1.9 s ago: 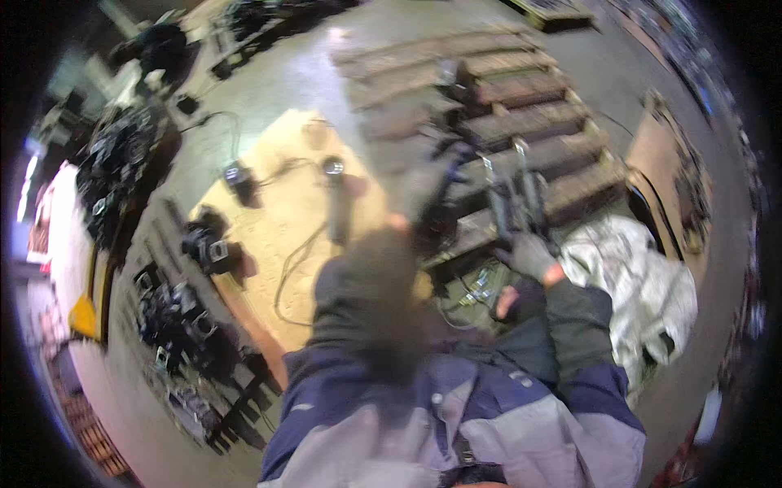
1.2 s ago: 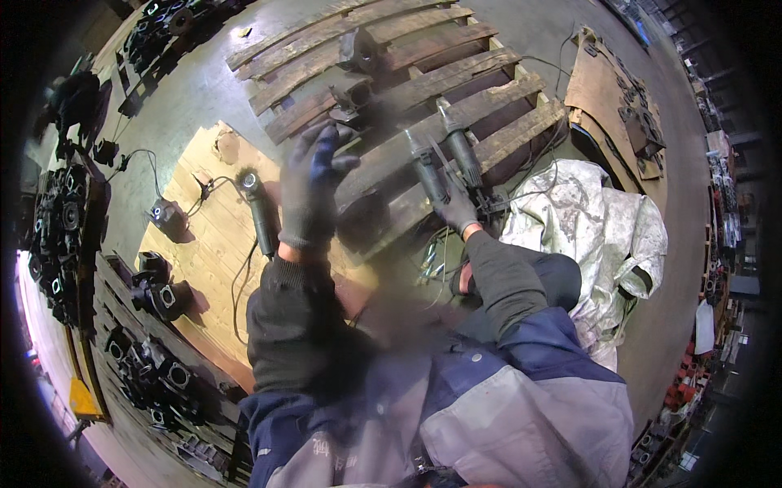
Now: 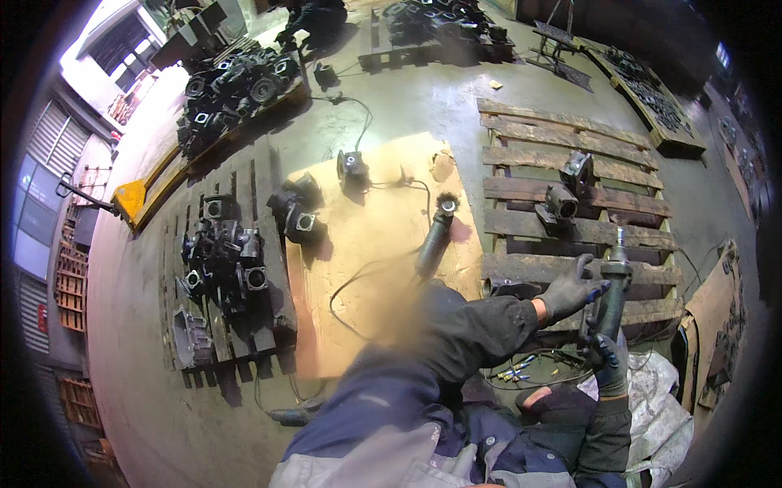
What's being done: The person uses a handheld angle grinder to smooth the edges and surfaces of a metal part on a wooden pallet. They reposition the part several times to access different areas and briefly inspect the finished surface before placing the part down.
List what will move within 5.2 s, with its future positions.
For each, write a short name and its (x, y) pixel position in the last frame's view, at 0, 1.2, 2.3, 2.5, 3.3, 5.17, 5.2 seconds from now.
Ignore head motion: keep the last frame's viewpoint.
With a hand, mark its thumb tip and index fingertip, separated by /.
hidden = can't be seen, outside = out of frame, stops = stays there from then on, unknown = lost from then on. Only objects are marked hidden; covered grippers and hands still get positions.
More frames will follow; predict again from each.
grey straight die grinder: (612, 299) (523, 354) (524, 349) (524, 348) (525, 348) (530, 355) (530, 354)
left hand: (601, 283)/(586, 255) (523, 334)/(511, 335) (518, 321)/(501, 327) (516, 315)/(507, 324) (520, 320)/(503, 326) (525, 330)/(509, 336) (525, 330)/(507, 335)
right hand: (599, 337)/(599, 313) (517, 376)/(531, 347) (523, 364)/(526, 341) (521, 364)/(528, 338) (524, 362)/(529, 338) (527, 373)/(538, 343) (527, 374)/(537, 345)

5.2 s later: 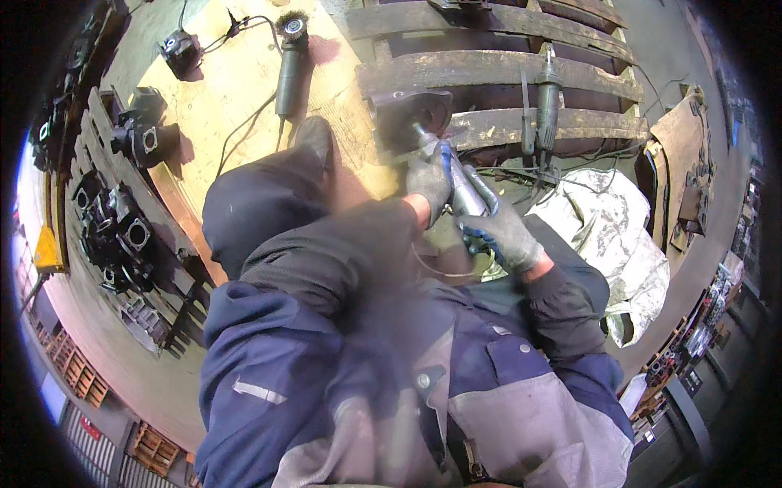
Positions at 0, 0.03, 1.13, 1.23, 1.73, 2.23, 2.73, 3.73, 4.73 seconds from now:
grey straight die grinder: (461, 188) (461, 187) (455, 187) (453, 186) (446, 176) (454, 188) (459, 195) (454, 175) (456, 181)
left hand: (448, 151)/(429, 159) (448, 152)/(427, 159) (439, 145)/(425, 153) (425, 142)/(431, 150) (422, 129)/(422, 140) (435, 141)/(427, 155) (444, 150)/(419, 158) (434, 128)/(426, 147) (443, 134)/(433, 141)
right hand: (460, 223)/(468, 173) (461, 224)/(467, 175) (455, 220)/(458, 166) (451, 215)/(454, 163) (444, 204)/(446, 164) (450, 218)/(458, 168) (457, 225)/(465, 175) (448, 197)/(451, 162) (452, 209)/(456, 161)

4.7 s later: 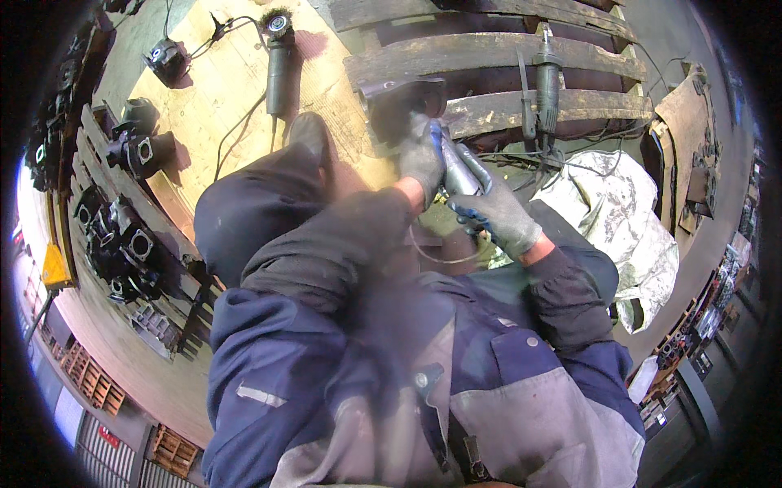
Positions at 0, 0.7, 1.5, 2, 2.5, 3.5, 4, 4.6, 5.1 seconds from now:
left hand: (439, 122)/(430, 130) (424, 125)/(422, 132) (433, 133)/(421, 143) (441, 136)/(421, 143) (438, 129)/(422, 141) (433, 120)/(422, 136) (437, 118)/(420, 134) (438, 121)/(429, 133) (436, 126)/(424, 140)
right hand: (451, 201)/(454, 150) (440, 203)/(445, 149) (448, 215)/(455, 159) (453, 217)/(461, 159) (452, 207)/(456, 151) (449, 196)/(451, 157) (454, 193)/(452, 148) (458, 205)/(461, 155) (455, 198)/(455, 155)

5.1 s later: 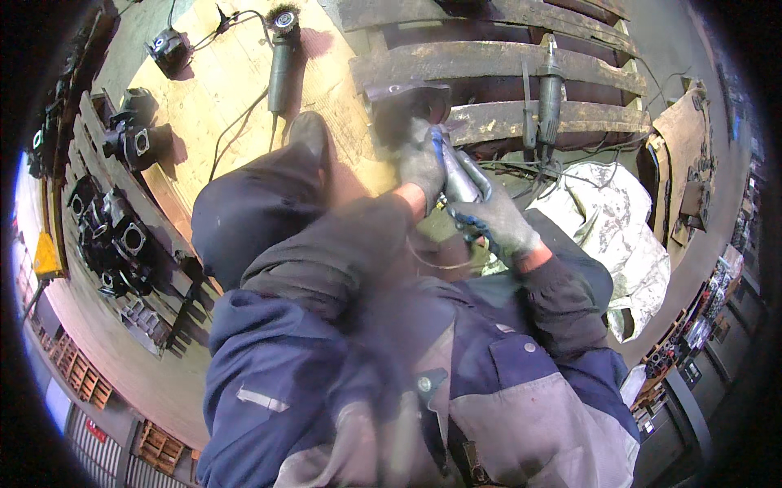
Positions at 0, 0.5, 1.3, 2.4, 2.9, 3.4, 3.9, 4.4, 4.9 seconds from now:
grey straight die grinder: (456, 178) (457, 188) (459, 190) (459, 185) (459, 187) (551, 160) (605, 180) (587, 180) (563, 179)
dark cast metal flanged part: (407, 110) (407, 110) (407, 110) (407, 110) (407, 110) (423, 116) (424, 113) (391, 97) (396, 107)
left hand: (438, 132)/(424, 145) (441, 136)/(427, 144) (443, 142)/(426, 148) (452, 144)/(439, 140) (449, 144)/(429, 147) (489, 112)/(475, 99) (428, 125)/(420, 113) (384, 91)/(386, 74) (385, 99)/(375, 83)
right hand: (456, 205)/(456, 162) (455, 218)/(462, 163) (455, 223)/(464, 170) (454, 214)/(461, 165) (456, 219)/(458, 176) (545, 207)/(541, 168) (593, 228)/(587, 177) (576, 231)/(573, 178) (556, 230)/(552, 180)

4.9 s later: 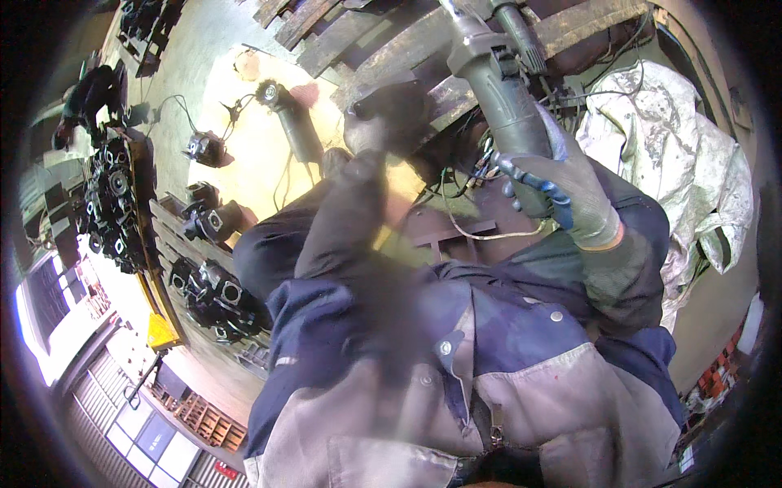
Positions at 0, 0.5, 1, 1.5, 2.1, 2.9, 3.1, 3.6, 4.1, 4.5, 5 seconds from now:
grey straight die grinder: (505, 104) (462, 166) (448, 169) (443, 156) (449, 154) (452, 165) (455, 170) (452, 166) (449, 167) (444, 161) (452, 173)
left hand: (379, 112)/(366, 103) (433, 149)/(444, 148) (422, 131)/(435, 130) (412, 118)/(423, 122) (419, 112)/(423, 119) (422, 121)/(430, 128) (425, 125)/(428, 130) (422, 126)/(426, 130) (419, 123)/(426, 127) (417, 119)/(425, 123) (416, 126)/(422, 125)
right hand: (512, 161)/(507, 111) (455, 206)/(461, 160) (450, 194)/(456, 158) (432, 179)/(442, 132) (434, 181)/(441, 132) (436, 191)/(443, 138) (437, 192)/(447, 142) (449, 196)/(453, 150) (439, 195)/(446, 144) (429, 188)/(435, 133) (450, 196)/(451, 151)

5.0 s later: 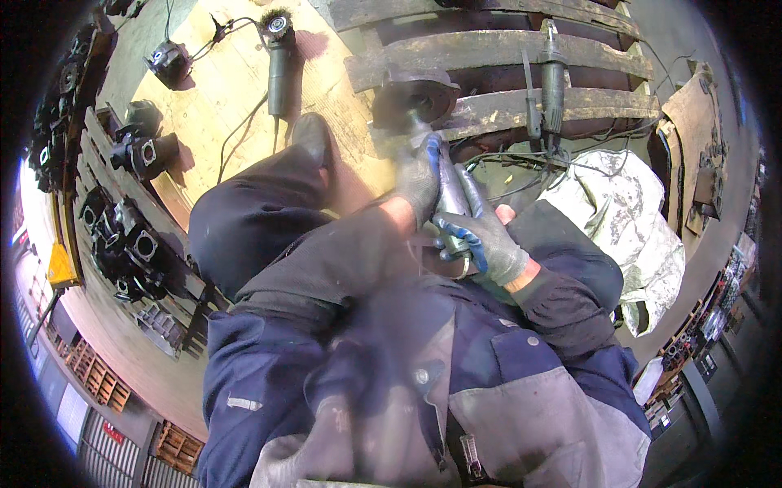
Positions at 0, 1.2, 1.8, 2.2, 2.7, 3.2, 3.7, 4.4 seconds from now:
right hand: (450, 217)/(453, 168) (447, 217)/(465, 167) (444, 209)/(452, 168) (446, 211)/(453, 169) (441, 207)/(457, 156) (465, 198)/(448, 174) (443, 207)/(457, 156) (453, 212)/(460, 168)

